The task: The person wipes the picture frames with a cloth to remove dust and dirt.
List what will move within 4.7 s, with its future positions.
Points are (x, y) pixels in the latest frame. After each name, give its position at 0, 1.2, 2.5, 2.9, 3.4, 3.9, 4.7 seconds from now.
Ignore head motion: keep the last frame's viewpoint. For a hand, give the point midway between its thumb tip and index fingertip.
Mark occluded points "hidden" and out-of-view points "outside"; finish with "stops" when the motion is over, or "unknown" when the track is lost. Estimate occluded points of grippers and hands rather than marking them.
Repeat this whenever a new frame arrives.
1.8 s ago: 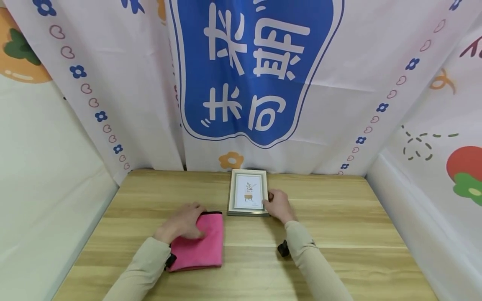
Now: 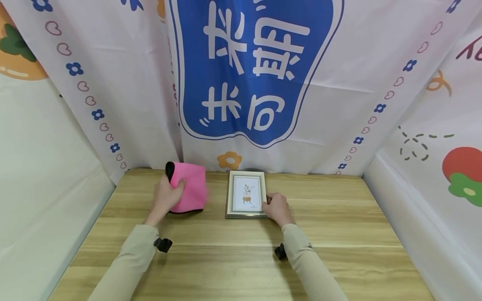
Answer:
pink cloth with black trim: (187, 187) (206, 182) (216, 191) (216, 196) (215, 204) (213, 211) (212, 224)
left hand: (176, 179) (209, 178) (218, 184) (214, 194) (213, 202) (211, 209) (209, 220)

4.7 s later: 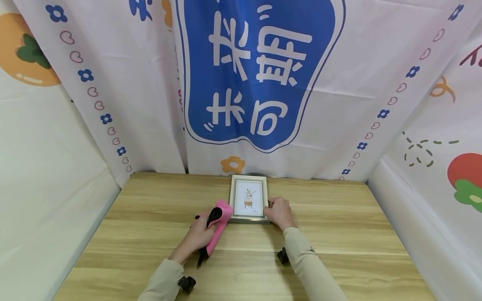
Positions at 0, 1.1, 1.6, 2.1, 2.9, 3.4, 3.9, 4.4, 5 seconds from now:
pink cloth with black trim: (215, 227) (200, 188) (211, 183) (220, 185) (218, 194) (217, 202) (216, 210) (215, 220) (214, 227)
left hand: (212, 223) (193, 182) (212, 179) (222, 183) (220, 193) (218, 200) (216, 209) (215, 219) (214, 227)

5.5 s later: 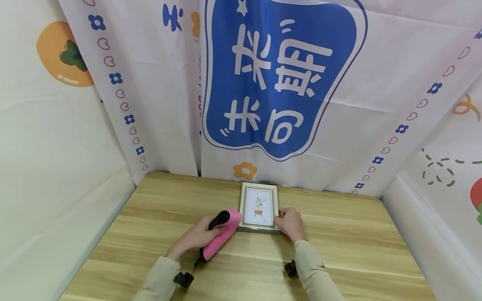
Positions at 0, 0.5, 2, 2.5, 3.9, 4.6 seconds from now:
pink cloth with black trim: (219, 234) (211, 192) (238, 188) (238, 191) (237, 205) (235, 213)
left hand: (219, 226) (206, 187) (241, 193) (240, 196) (239, 212) (237, 222)

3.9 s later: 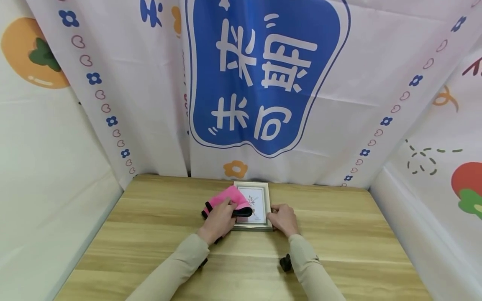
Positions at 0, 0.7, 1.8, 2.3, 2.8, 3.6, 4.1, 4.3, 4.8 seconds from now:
pink cloth with black trim: (228, 205) (226, 213) (223, 189) (230, 185) (230, 188) (229, 200) (228, 211) (227, 215) (225, 221)
left hand: (230, 211) (229, 222) (220, 181) (232, 188) (232, 194) (231, 205) (230, 217) (229, 222) (227, 216)

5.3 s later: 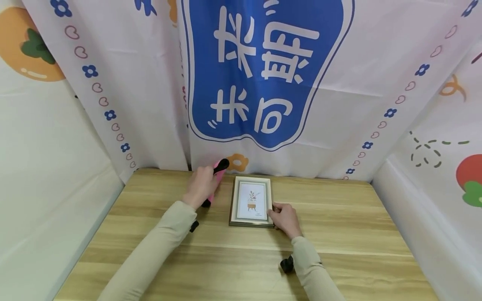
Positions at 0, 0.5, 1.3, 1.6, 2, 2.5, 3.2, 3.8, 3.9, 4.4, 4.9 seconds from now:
pink cloth with black trim: (215, 180) (228, 175) (232, 177) (233, 176) (240, 175) (254, 175) (268, 178) (248, 167) (241, 167) (213, 182) (230, 179)
left hand: (210, 177) (224, 172) (234, 174) (236, 175) (244, 176) (259, 178) (272, 181) (240, 165) (234, 164) (211, 170) (225, 175)

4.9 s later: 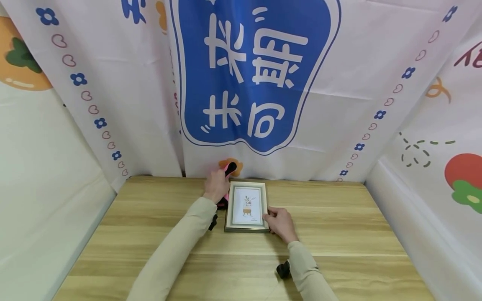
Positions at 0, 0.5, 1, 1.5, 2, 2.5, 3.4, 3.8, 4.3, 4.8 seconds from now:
pink cloth with black trim: (224, 184) (226, 183) (227, 183) (228, 182) (235, 181) (247, 181) (256, 181) (257, 179) (236, 170) (222, 180)
left hand: (219, 180) (226, 182) (228, 181) (230, 181) (240, 183) (253, 186) (261, 185) (258, 180) (230, 169) (215, 180)

